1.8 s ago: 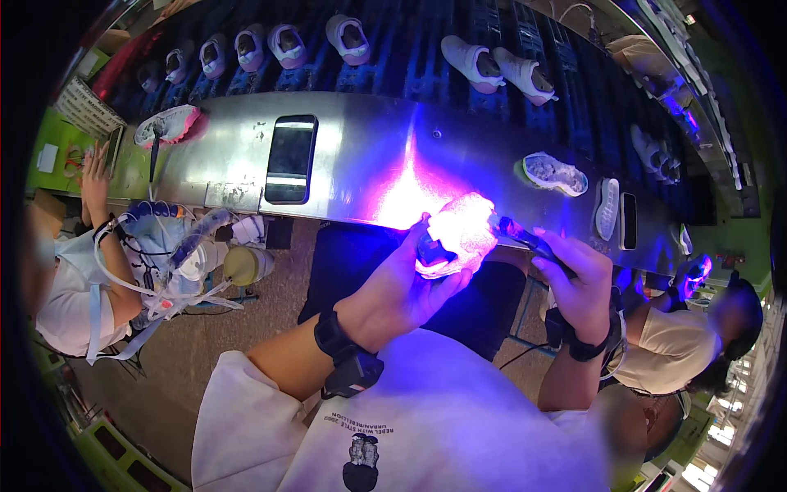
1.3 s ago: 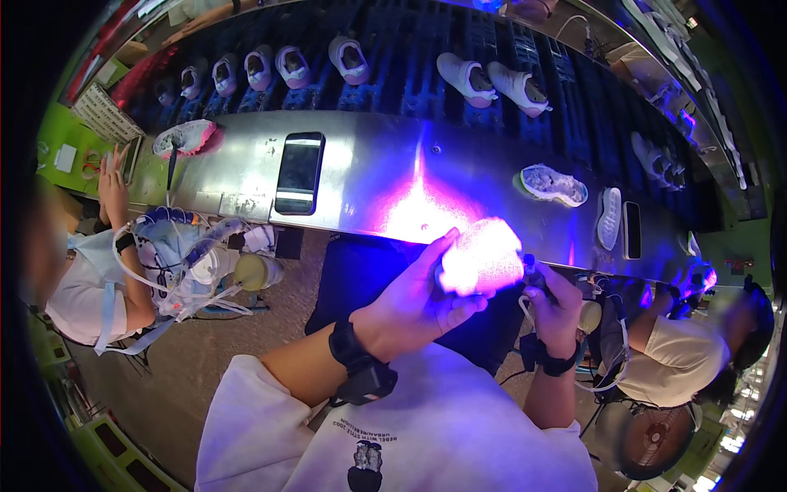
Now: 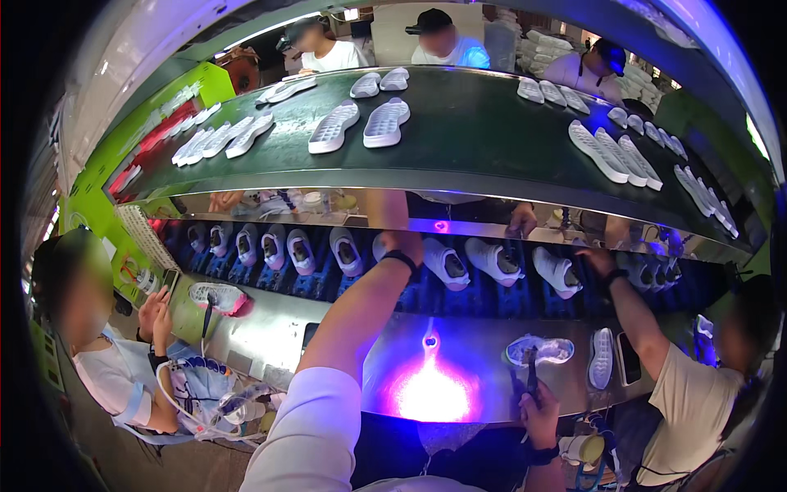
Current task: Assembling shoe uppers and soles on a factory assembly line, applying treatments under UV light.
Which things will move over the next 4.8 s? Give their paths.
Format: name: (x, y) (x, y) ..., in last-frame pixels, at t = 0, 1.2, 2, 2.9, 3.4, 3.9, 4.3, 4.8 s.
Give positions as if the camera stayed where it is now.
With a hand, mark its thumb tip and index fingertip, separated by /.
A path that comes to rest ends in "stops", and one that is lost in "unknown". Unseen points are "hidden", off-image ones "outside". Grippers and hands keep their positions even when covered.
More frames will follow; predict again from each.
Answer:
black-handled brush: (531, 373) (539, 376) (562, 404) (565, 422) (544, 422) (543, 434) (543, 443) (551, 445)
white shoe upper on last: (382, 247) (455, 280) stops
white shoe upper on last: (445, 263) (471, 364) (478, 380) (506, 445) (509, 451) (505, 440) (502, 432) (508, 428)
left hand: (419, 241)/(413, 238) (450, 370)/(476, 368) (461, 389)/(462, 373) (476, 446)/(500, 433) (475, 447)/(501, 447) (479, 443)/(499, 440) (477, 435)/(498, 433) (468, 429)/(506, 418)
right hand: (526, 397)/(531, 379) (529, 393)/(534, 378) (554, 417)/(561, 396) (559, 438)/(565, 414) (544, 437)/(549, 413) (542, 450)/(538, 428) (541, 455)/(538, 433) (548, 459)/(544, 439)

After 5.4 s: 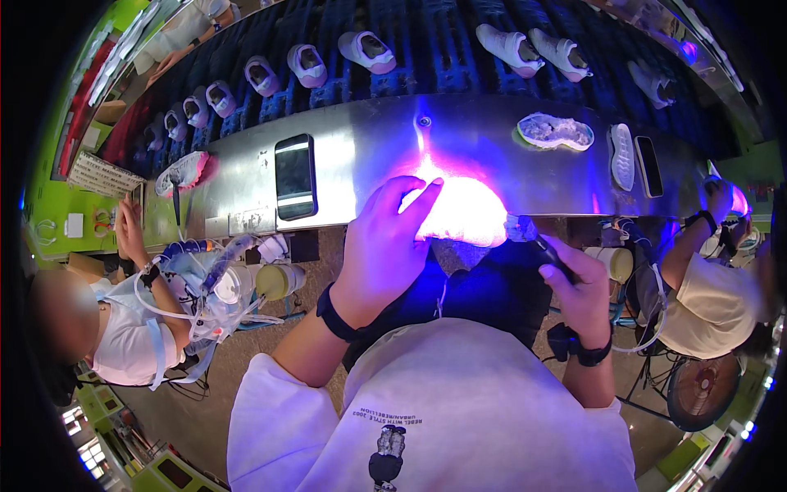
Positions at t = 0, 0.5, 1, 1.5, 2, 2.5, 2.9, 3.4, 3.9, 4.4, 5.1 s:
black-handled brush: (544, 248) (538, 220) (541, 215) (543, 247) (542, 243) (550, 233) (549, 216) (529, 195) (536, 219) (565, 238) (552, 268)
white shoe upper on last: (457, 212) (455, 214) (473, 225) (481, 232) (452, 203) (459, 210) (464, 215) (448, 211) (456, 217) (450, 211) (473, 216)
left hand: (417, 233)/(438, 183) (447, 265)/(444, 200) (477, 269)/(474, 221) (484, 252)/(480, 229) (458, 220)/(452, 201) (437, 191)/(454, 205) (424, 200)/(455, 208) (421, 202)/(465, 214) (425, 201)/(458, 204) (425, 231)/(452, 206) (449, 228)/(481, 220)
right hand: (541, 271)/(542, 238) (538, 240)/(536, 207) (545, 240)/(540, 209) (541, 261)/(540, 230) (541, 261)/(531, 230) (551, 256)/(550, 221) (567, 241)/(556, 201) (541, 222)/(531, 182) (533, 234)/(532, 202) (564, 260)/(569, 220) (556, 291)/(557, 256)

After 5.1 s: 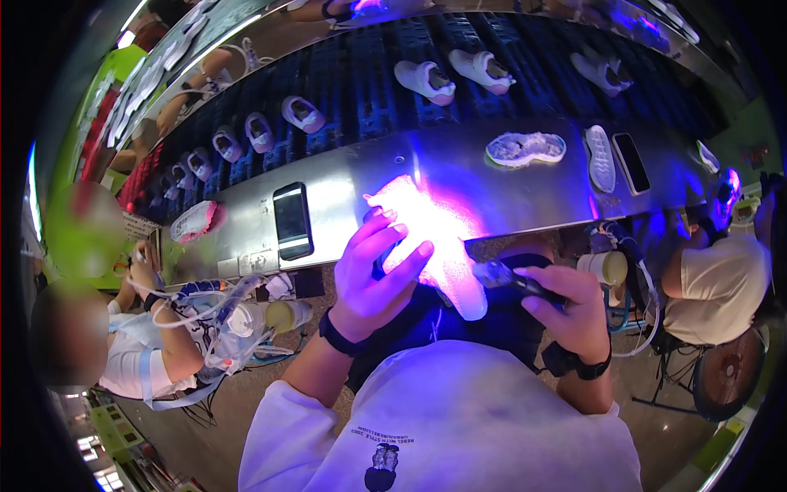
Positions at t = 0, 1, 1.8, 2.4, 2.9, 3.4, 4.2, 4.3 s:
black-handled brush: (518, 283) (556, 198) (548, 172) (547, 161) (554, 164) (558, 164) stops
white shoe upper on last: (430, 244) (409, 130) (356, 102) stops
left hand: (415, 257)/(434, 247) (364, 122)/(354, 112) (363, 102)/(357, 102) (394, 172)/(397, 184) (401, 175)/(402, 188) (407, 174)/(409, 188) (414, 175)/(415, 186) (414, 175)/(415, 186)
right hand: (525, 304)/(520, 271) (555, 232)/(553, 208) (547, 203)/(545, 189) (538, 188)/(542, 170) (546, 188)/(549, 171) (551, 190)/(554, 173) stops

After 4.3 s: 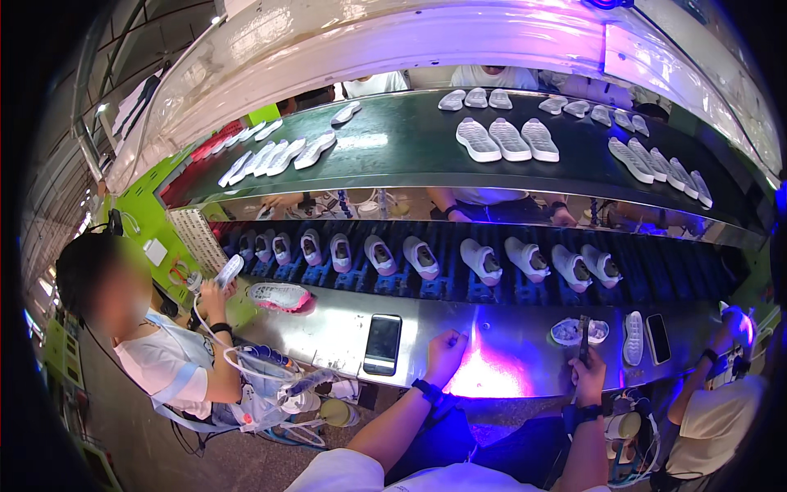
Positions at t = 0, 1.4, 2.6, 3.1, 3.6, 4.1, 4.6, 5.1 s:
black-handled brush: (583, 341) (592, 340) (592, 351) (591, 348) (600, 344) (612, 364) (603, 377) (603, 385)
white shoe upper on last: (481, 261) (481, 261) (481, 261) (495, 264) (496, 347) (513, 348) (528, 405) (544, 409)
left hand: (465, 335)/(463, 344) (475, 336)/(472, 346) (522, 301)/(518, 285) (524, 278)/(519, 251) (522, 381)/(539, 348) (544, 365)/(532, 344) (541, 405)/(557, 390) (556, 402)/(576, 396)
right hand: (574, 361)/(577, 349) (582, 359)/(587, 347) (584, 364)/(591, 349) (583, 362)/(588, 346) (593, 360)/(596, 345) (607, 381)/(611, 362) (606, 393)/(608, 372) (603, 397)/(606, 375)

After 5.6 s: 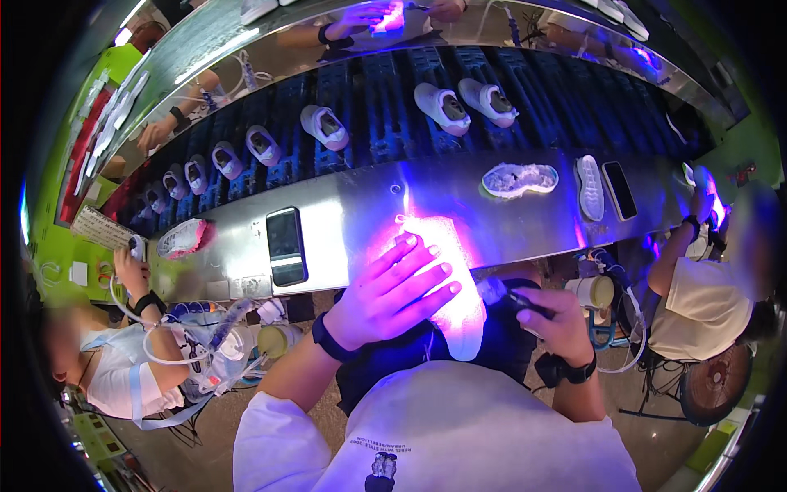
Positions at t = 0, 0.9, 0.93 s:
left hand: (432, 296)/(452, 286) (410, 288)/(429, 252) (410, 289)/(428, 252)
right hand: (517, 317)/(512, 293) (508, 329)/(503, 307) (508, 329)/(504, 306)

